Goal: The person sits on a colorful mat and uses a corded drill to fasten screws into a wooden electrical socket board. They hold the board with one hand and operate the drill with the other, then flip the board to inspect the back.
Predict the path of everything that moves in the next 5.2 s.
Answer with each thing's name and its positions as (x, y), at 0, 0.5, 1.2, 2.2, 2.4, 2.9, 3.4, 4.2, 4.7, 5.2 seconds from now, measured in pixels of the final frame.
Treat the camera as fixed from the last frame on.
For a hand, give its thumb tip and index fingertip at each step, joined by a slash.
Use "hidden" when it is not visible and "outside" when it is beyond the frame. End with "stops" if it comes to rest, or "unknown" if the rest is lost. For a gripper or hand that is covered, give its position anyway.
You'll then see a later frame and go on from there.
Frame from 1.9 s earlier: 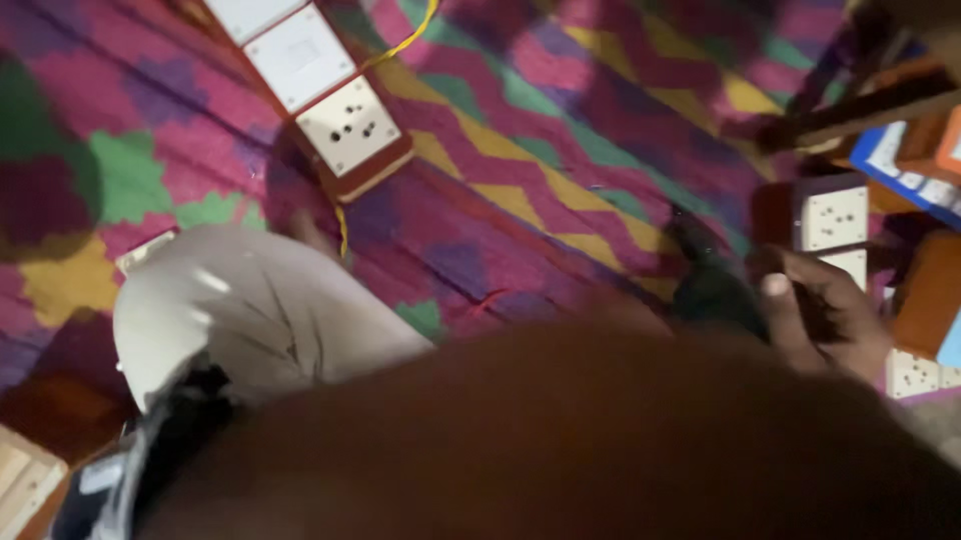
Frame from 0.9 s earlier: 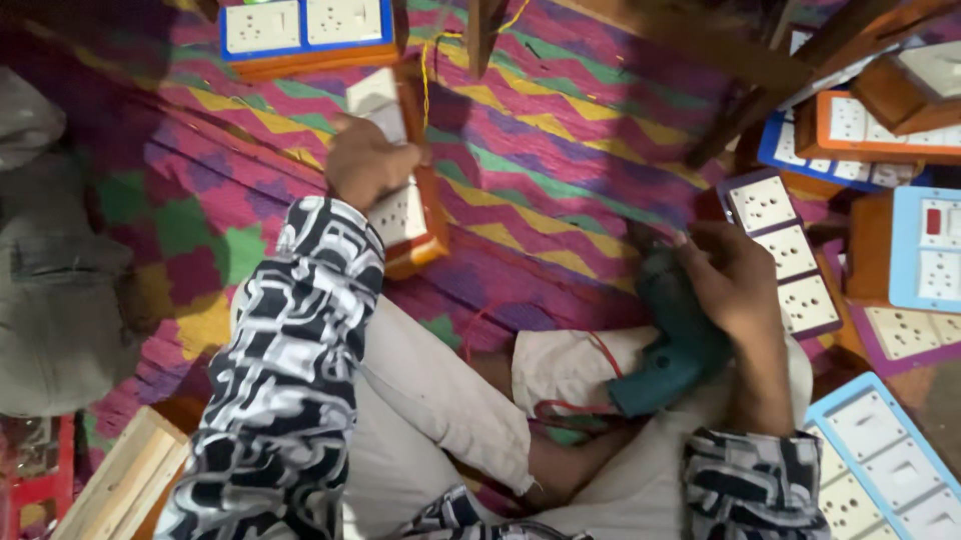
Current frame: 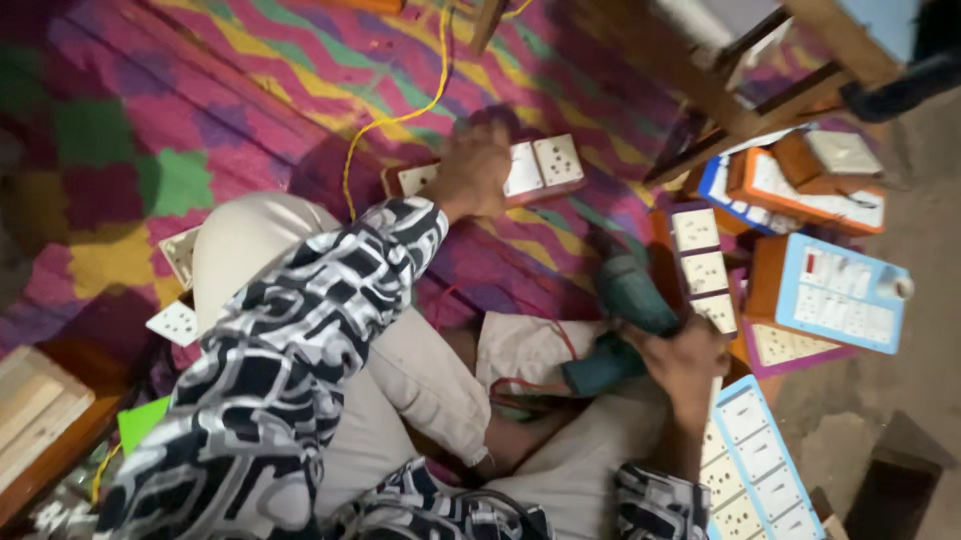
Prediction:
red-edged socket and switch panel: (495, 174) (504, 165) (499, 167) (542, 184) (574, 159) (589, 150) (537, 171) (561, 164) (567, 168) (566, 172)
teal corded drill: (631, 307) (606, 312) (635, 313) (629, 292) (652, 298) (694, 310) (629, 305) (624, 314) (642, 315) (631, 332)
long wooden socket box base: (503, 199) (503, 197) (498, 209) (586, 159) stops
left hand: (508, 206)/(495, 133) (522, 196)/(480, 121) (487, 206)/(472, 142) (547, 210)/(541, 166) (563, 191)/(565, 146) (582, 156)/(580, 96) (560, 142)/(569, 121) (555, 127)/(569, 114) (560, 131)/(571, 122) (559, 130)/(568, 122)
right hand: (621, 332)/(673, 313) (585, 328)/(646, 303) (631, 327)/(643, 299) (642, 356)/(616, 311) (658, 360)/(630, 314) (686, 386)/(664, 334) (617, 385)/(611, 324) (595, 386)/(609, 333) (618, 393)/(627, 337) (598, 417)/(615, 357)

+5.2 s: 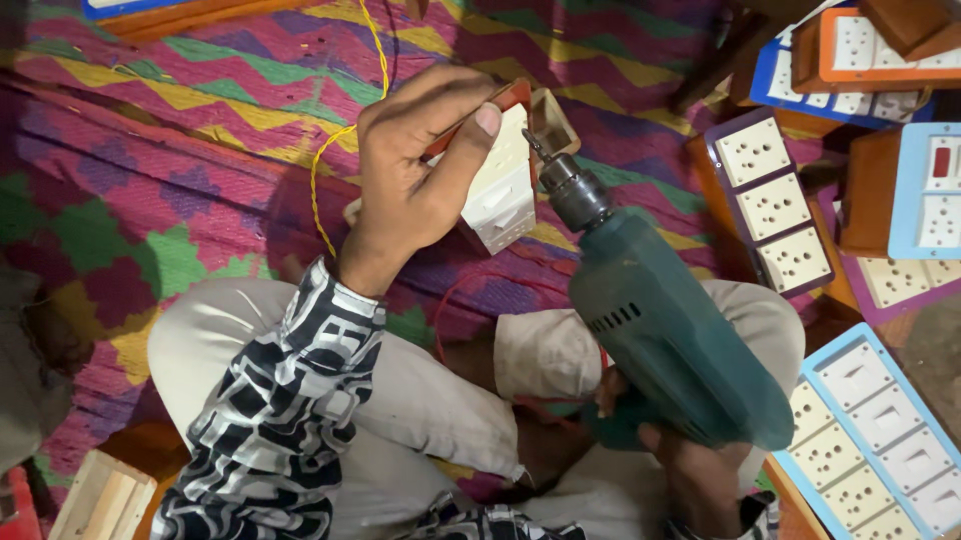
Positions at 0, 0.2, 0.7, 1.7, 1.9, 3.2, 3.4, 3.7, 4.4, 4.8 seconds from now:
red-edged socket and switch panel: (497, 180) (497, 179) (501, 182) (509, 190) (509, 191) (499, 209) (494, 202) (491, 202) (461, 208) (479, 195)
teal corded drill: (664, 318) (662, 316) (658, 315) (665, 334) (665, 336) (682, 340) (671, 329) (701, 337) (652, 357) (623, 361)
left hand: (489, 112)/(501, 94) (492, 114)/(504, 95) (494, 115)/(509, 98) (512, 134)/(528, 109) (511, 133)/(524, 112) (505, 151)/(497, 135) (497, 146)/(484, 135) (486, 138)/(504, 127) (473, 120)/(493, 132) (505, 93)/(520, 113)
right hand: (634, 430)/(651, 348) (639, 427)/(661, 337) (634, 419)/(660, 333) (636, 431)/(673, 355) (634, 428)/(694, 331) (652, 416)/(747, 343) (649, 401)/(747, 325) (690, 424)/(784, 319) (618, 457)/(693, 369) (589, 444)/(608, 406)

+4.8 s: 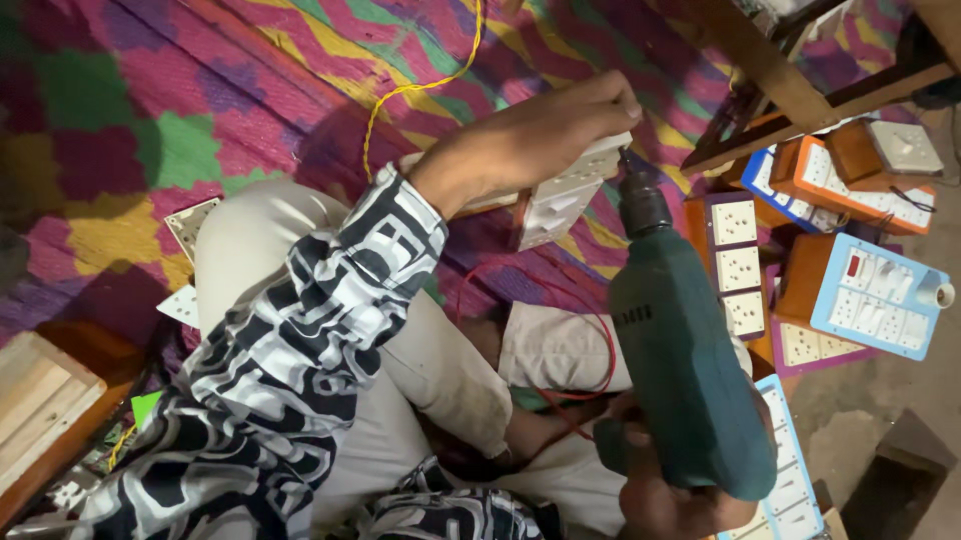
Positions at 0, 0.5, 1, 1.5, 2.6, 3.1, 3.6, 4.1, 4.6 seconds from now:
red-edged socket and switch panel: (565, 189) (568, 190) (558, 180) (553, 181) hidden (546, 163) stops
teal corded drill: (679, 348) (698, 340) (663, 328) (659, 329) (652, 331) (617, 328) (621, 328) (606, 331) (604, 335)
left hand: (631, 112)/(623, 133) (631, 114)/(625, 131) (602, 98)/(597, 102) (573, 132)/(597, 103) unknown
right hand: (624, 416)/(668, 380) (669, 410)/(722, 381) (654, 390)/(677, 352) (642, 390)/(670, 354) (634, 396)/(663, 355) (607, 394)/(656, 338) (610, 390)/(650, 332) (589, 402)/(643, 340) (586, 409)/(643, 354)

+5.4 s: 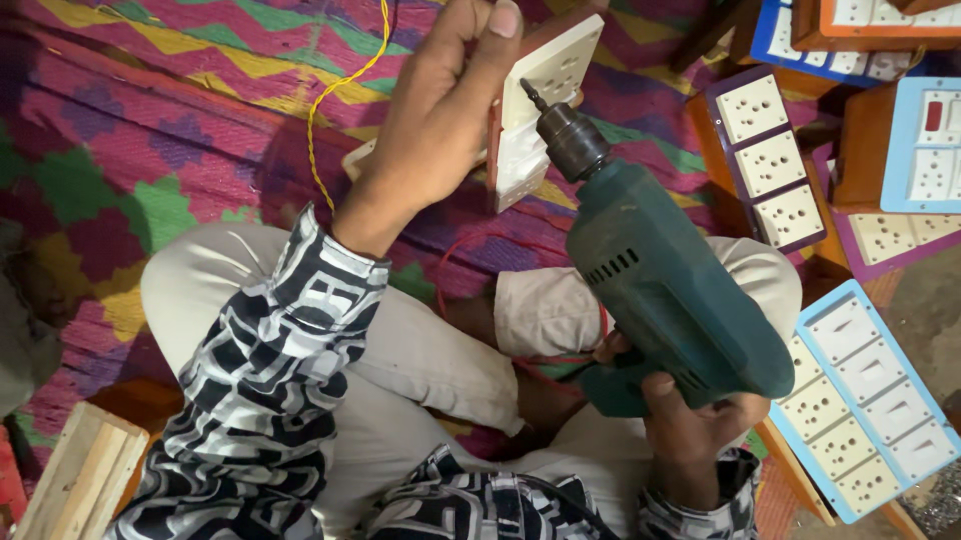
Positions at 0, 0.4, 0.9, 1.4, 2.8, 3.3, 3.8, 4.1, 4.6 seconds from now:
red-edged socket and switch panel: (530, 117) (540, 114) (546, 111) (552, 104) (530, 109) (530, 115) (529, 111) (530, 117) (517, 116)
teal corded drill: (664, 278) (657, 287) (639, 301) (630, 312) (668, 264) (665, 266) (664, 260) (671, 257) (655, 260)
left hand: (506, 15)/(518, 60) (525, 25)/(531, 61) (533, 33)/(540, 64) (538, 26)/(542, 47) (545, 65)/(551, 48) (547, 68)/(555, 56) (546, 67)/(552, 47) (544, 74)/(551, 56) (531, 86)/(532, 66)
right hand: (652, 358)/(663, 317) (622, 373)/(691, 314) (582, 390)/(674, 340) (584, 392)/(701, 359) (647, 330)/(686, 288) (640, 329)/(709, 275) (644, 322)/(709, 272) (659, 315)/(692, 275) (651, 316)/(687, 276)

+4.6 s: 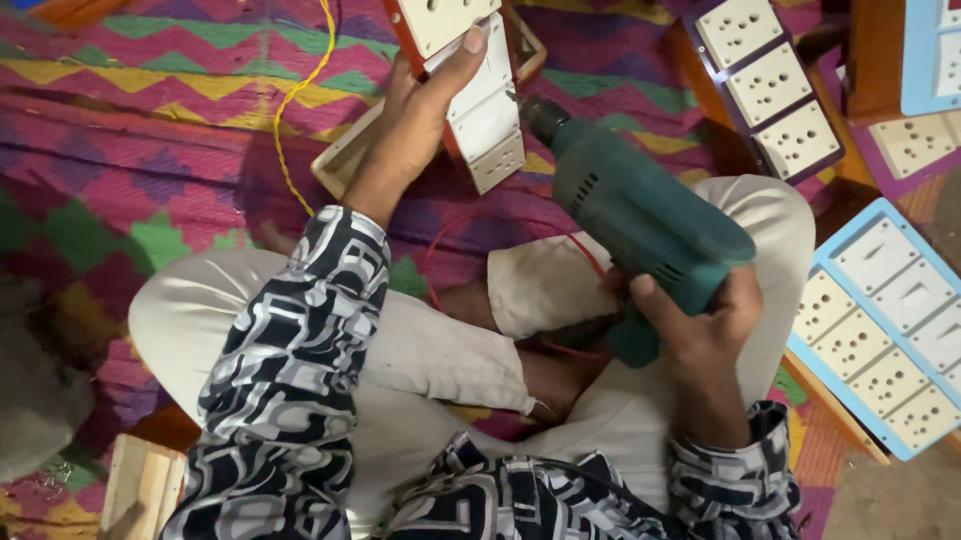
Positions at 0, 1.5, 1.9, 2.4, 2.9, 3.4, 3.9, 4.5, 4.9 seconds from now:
red-edged socket and switch panel: (471, 83) (478, 79) (477, 70) (523, 71) (530, 69) (533, 79) (529, 75) (513, 87) (524, 91)
teal corded drill: (640, 213) (645, 209) (666, 204) (669, 211) (660, 218) (623, 239) (619, 243) (621, 255) (634, 253)
left hand: (475, 47)/(480, 24) (482, 37)/(489, 23) (437, 12)/(475, 8) (498, 45)/(500, 49) (486, 41)/(496, 52) (494, 43)/(500, 62) (470, 42)/(486, 63) (486, 28)/(493, 47) (503, 49)/(497, 35)
right hand: (641, 274)/(677, 225) (640, 269)/(682, 216) (679, 270)/(689, 219) (676, 281)/(684, 233) (649, 293)/(690, 236) (613, 322)/(662, 288) (612, 319)/(633, 301) (607, 330)/(671, 276) (622, 326)/(674, 280)

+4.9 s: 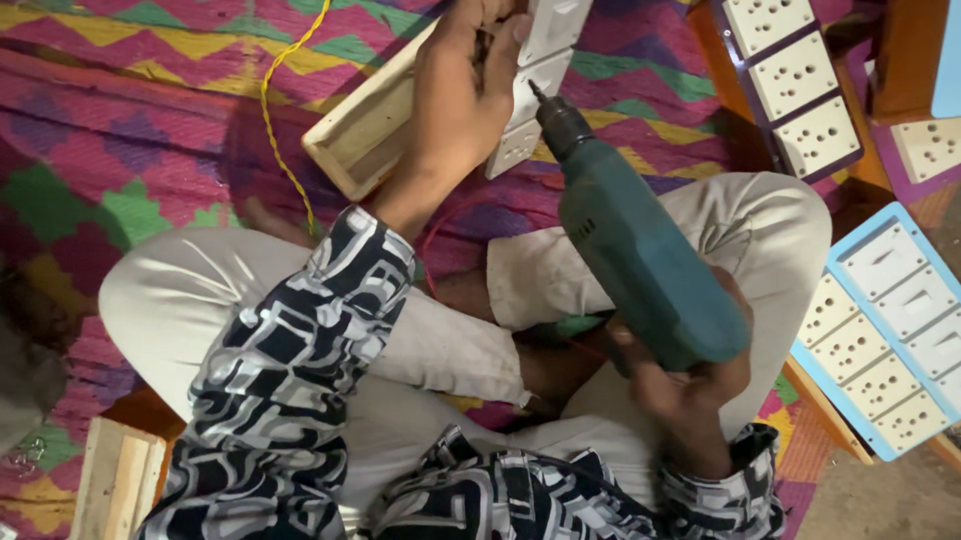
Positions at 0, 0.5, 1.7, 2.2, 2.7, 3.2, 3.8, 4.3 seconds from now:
red-edged socket and switch panel: (538, 67) (552, 60) (558, 61) (557, 63) (559, 63) (558, 68) (558, 66) (549, 70)
teal corded drill: (643, 247) (650, 235) (652, 237) (653, 238) (653, 238) (651, 240) (615, 242) (640, 227)
left hand: (518, 19)/(512, 3) (528, 32)/(534, 8) (530, 33)/(524, 26) (531, 34)/(525, 27) (534, 36)/(528, 25) (535, 38)/(537, 24) (526, 40)/(513, 47) (521, 44)/(509, 42)
right hand: (625, 322)/(683, 279) (624, 311)/(698, 263) (629, 310)/(698, 256) (634, 312)/(707, 254) (638, 311)/(705, 251) (630, 312)/(706, 257) (605, 331)/(686, 268) (621, 309)/(700, 239)

